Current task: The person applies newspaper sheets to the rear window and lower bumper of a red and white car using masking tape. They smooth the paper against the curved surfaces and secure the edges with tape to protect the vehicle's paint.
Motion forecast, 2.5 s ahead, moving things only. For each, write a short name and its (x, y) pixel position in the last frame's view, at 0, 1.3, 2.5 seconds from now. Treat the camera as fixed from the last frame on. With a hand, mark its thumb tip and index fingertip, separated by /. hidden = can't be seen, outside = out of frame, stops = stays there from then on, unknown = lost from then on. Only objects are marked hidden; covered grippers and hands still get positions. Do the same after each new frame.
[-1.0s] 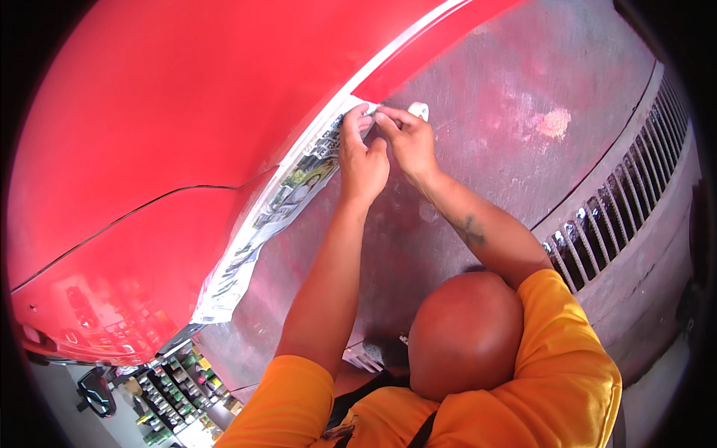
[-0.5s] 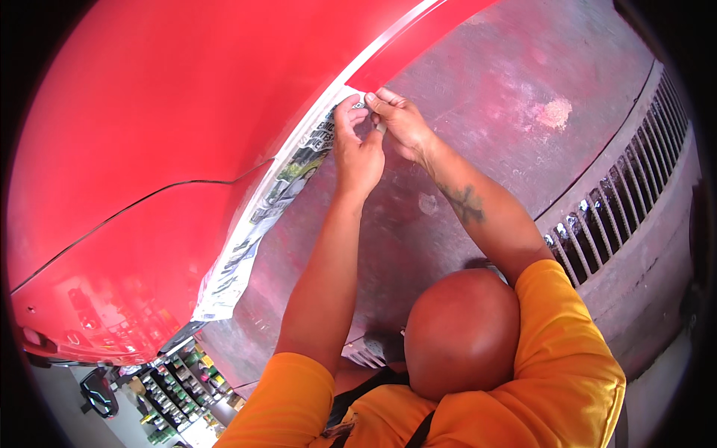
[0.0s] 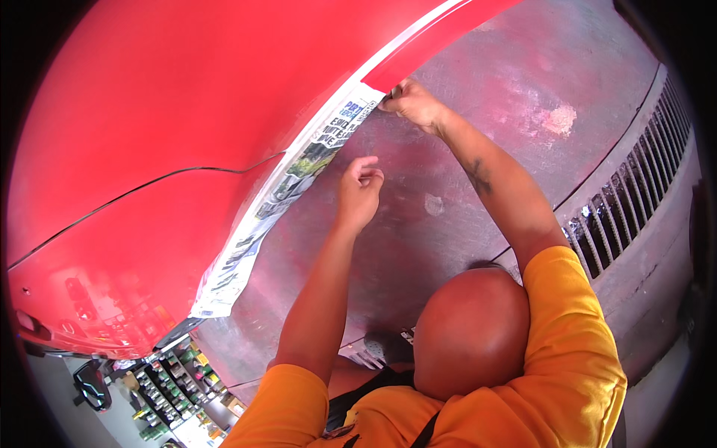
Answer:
left hand: (379, 171)/(373, 156) (378, 141)/(370, 96) (349, 332)/(350, 309)
right hand: (381, 103)/(373, 84) (387, 103)/(383, 98) (546, 325)/(549, 312)

